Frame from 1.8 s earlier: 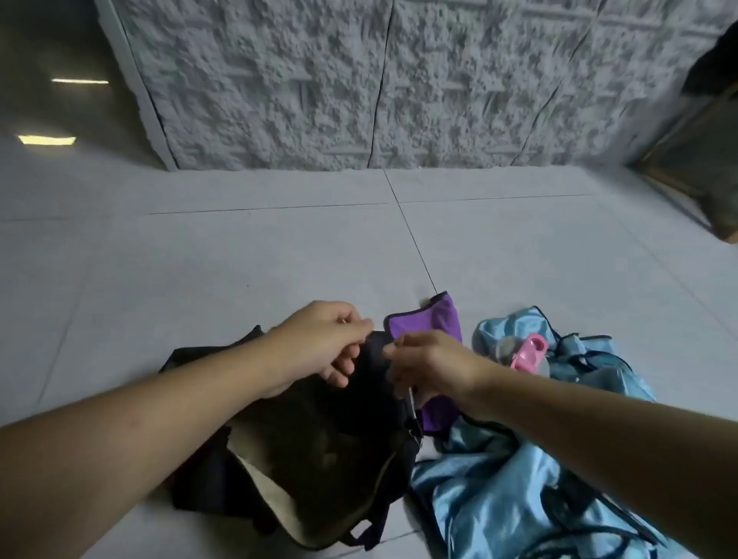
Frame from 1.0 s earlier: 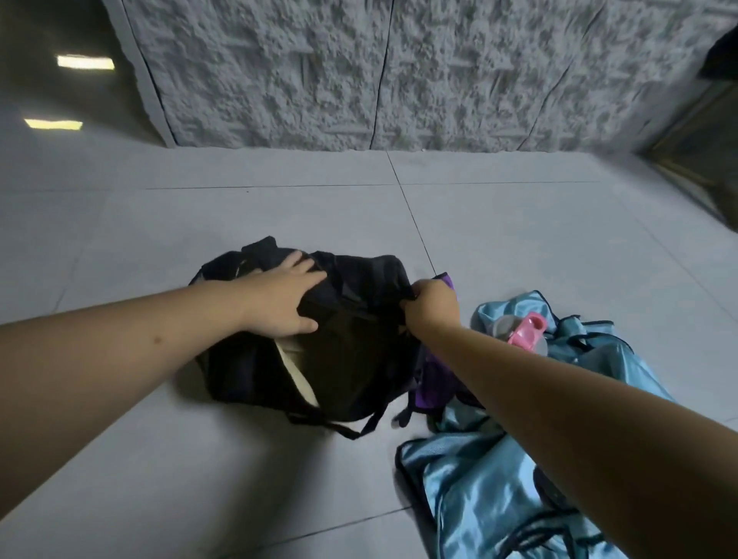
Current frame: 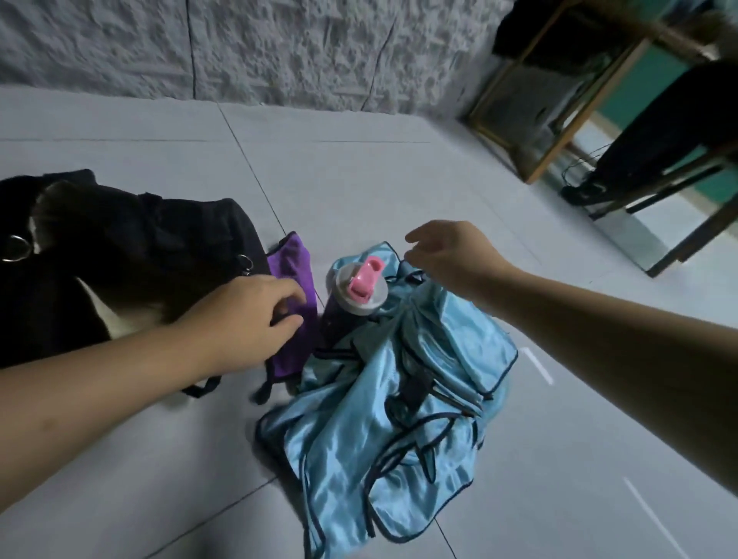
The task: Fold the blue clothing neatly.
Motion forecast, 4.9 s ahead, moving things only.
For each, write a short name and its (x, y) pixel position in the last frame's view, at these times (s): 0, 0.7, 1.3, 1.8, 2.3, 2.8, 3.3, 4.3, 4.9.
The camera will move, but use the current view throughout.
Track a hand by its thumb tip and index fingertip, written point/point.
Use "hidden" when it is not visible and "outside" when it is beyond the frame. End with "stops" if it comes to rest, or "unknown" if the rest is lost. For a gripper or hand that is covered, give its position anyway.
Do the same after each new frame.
blue satin vest with black trim: (444, 346) (446, 347) (329, 302) (146, 231) (187, 195) (177, 218) (251, 265) (203, 161) (215, 217)
left hand: (299, 319)/(304, 307) (358, 330)/(364, 318) (331, 215)/(304, 226) (235, 149)/(236, 156) (209, 51)/(243, 109) (184, 86)/(207, 169) (305, 230)/(307, 193) outside (209, 93)/(165, 5)
right hand: (409, 258)/(409, 243) (453, 306)/(454, 319) (386, 215)/(380, 213) (411, 219)/(386, 208) (262, 292)/(251, 297) (319, 234)/(361, 263) (311, 90)/(342, 120) (360, 149)/(329, 152) (375, 161)/(383, 152)

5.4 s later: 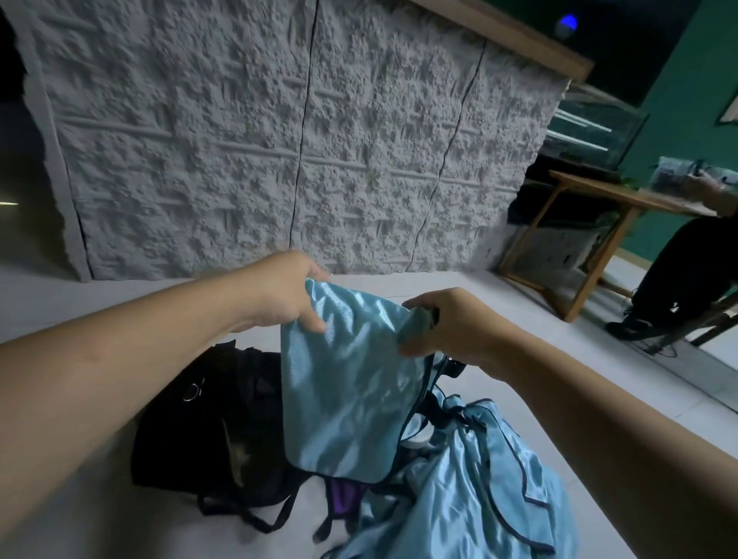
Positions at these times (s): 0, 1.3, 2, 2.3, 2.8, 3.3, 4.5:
blue satin vest with black trim: (352, 380) (341, 403) (266, 445) (268, 440) (251, 518) outside outside
left hand: (323, 334)/(330, 298) (309, 366)/(326, 356) (259, 326)/(288, 356) (245, 340)/(280, 374) (242, 474)/(255, 473) outside outside
right hand: (400, 355)/(399, 314) (391, 337)/(397, 351) (367, 349)/(345, 385) (322, 419)/(309, 410) (296, 477)/(291, 463) outside outside

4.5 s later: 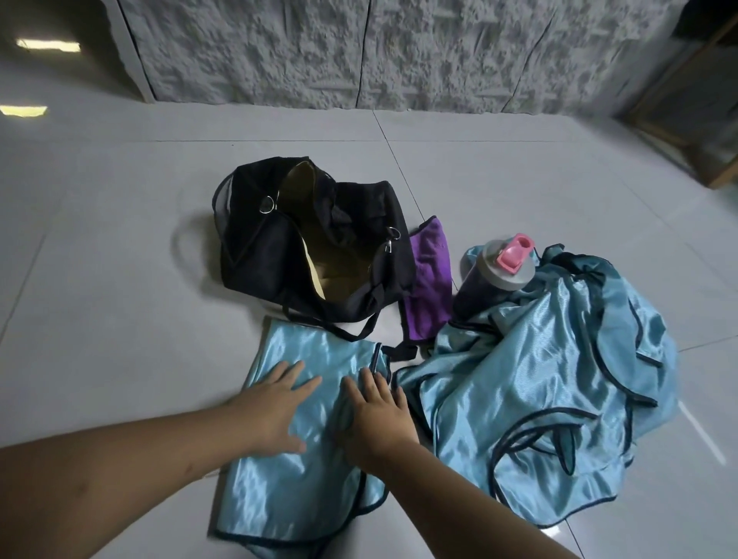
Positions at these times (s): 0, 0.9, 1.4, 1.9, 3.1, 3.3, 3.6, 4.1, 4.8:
blue satin vest with black trim: (553, 380) (540, 376) (584, 328) (471, 218) (384, 206) (378, 241) (385, 264) (338, 207) (386, 227)
left hand: (310, 445)/(321, 368) (499, 355)/(505, 334) (536, 216)/(531, 245) (525, 142)/(536, 143) (297, 64)/(345, 53) (451, 151)/(461, 70) (429, 139)/(450, 114) (368, 44)/(373, 29) (475, 83)/(495, 59)
right hand: (341, 421)/(348, 369) (631, 338)/(624, 348) (500, 297)/(492, 286) (512, 257)/(532, 156) (515, 134)/(522, 122) (473, 128)/(473, 79) (447, 181)/(447, 143) (519, 159)/(526, 166) (508, 28)/(482, 22)

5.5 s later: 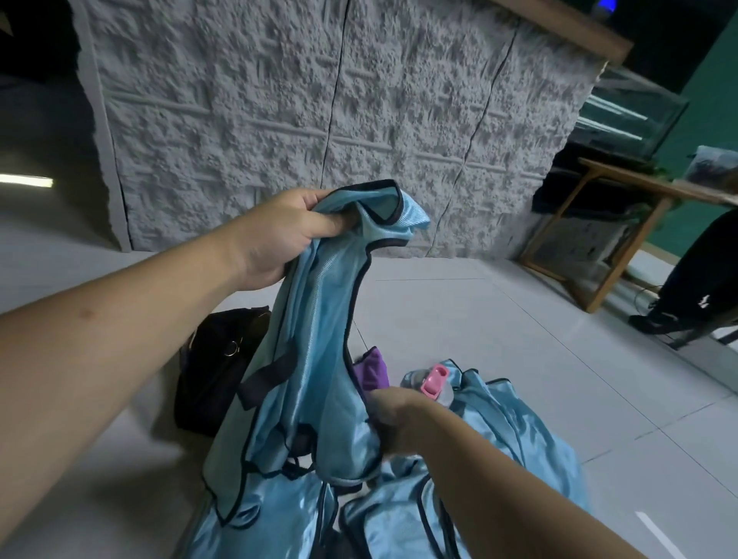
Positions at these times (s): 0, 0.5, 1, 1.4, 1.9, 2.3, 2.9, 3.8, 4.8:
blue satin vest with black trim: (311, 357) (309, 347) (343, 385) (343, 371) (343, 376) (342, 369) (319, 369) (386, 322) (346, 355)
left hand: (353, 225)/(374, 219) (312, 200)/(321, 196) (347, 261)/(362, 254) (360, 238)/(374, 211) (343, 245)/(373, 241) (399, 203)/(409, 188) (388, 191)/(402, 186) (328, 115)/(325, 148) (336, 141)/(340, 153)
right hand: (354, 421)/(342, 429) (470, 316)/(465, 329) (446, 226)/(427, 224) (446, 228)/(420, 198) (449, 220)/(438, 210) (418, 223)/(394, 210) (385, 307)/(355, 289) (420, 246)/(432, 227) (394, 345)/(375, 328)

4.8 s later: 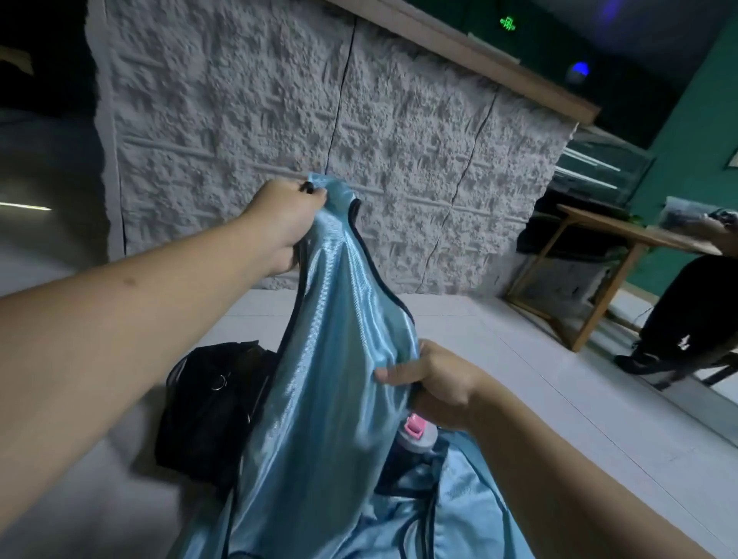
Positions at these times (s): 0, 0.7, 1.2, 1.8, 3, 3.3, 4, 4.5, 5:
blue satin vest with black trim: (329, 392) (378, 374) (381, 369) (338, 380) (335, 413) (295, 494) outside outside outside
left hand: (327, 196)/(330, 206) (342, 266)/(363, 329) (393, 307)/(399, 326) (351, 301)/(357, 285) (314, 345)/(312, 329) (268, 388)/(284, 380) (211, 507)/(219, 509) (267, 523)/(271, 499) (372, 490)/(371, 478)
right hand: (374, 382)/(357, 366) (419, 267)/(396, 269) (431, 264)/(402, 268) (406, 346)/(393, 302) (407, 347)/(407, 351) (393, 394)/(398, 407) (312, 518)/(304, 523) (356, 490)/(362, 479) (475, 497)/(497, 496)

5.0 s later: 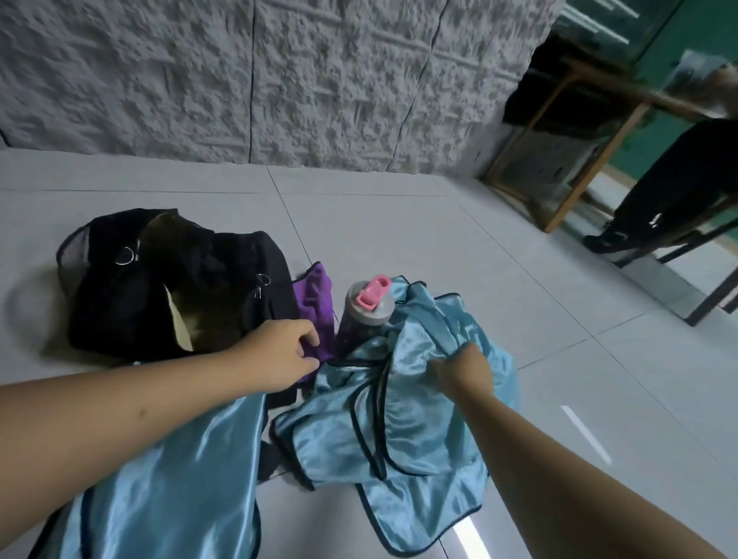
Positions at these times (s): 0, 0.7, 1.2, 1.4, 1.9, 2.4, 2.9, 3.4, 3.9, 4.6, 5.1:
blue satin vest with black trim: (421, 392) (436, 356) (343, 307) (318, 281) (286, 309) (238, 278) (209, 225) (168, 273) (184, 284) (183, 268) (150, 214)
left hand: (317, 362)/(315, 350) (357, 275)/(366, 309) (316, 168)/(329, 172) (307, 110)/(324, 111) (217, 131)/(209, 136) (274, 209)/(289, 204) (184, 59)/(223, 60) (177, 104)/(174, 115) (52, 266)/(91, 249) (212, 99)/(188, 128) outside
right hand: (429, 363)/(451, 361) (327, 314)/(326, 318) (393, 345)/(438, 309) (389, 343)/(394, 330) (380, 254)/(370, 270) (340, 205)/(334, 178) (305, 309)/(313, 304) (390, 283)/(384, 296) (414, 231)/(427, 204) (385, 163)/(390, 153) (445, 104)/(424, 112)

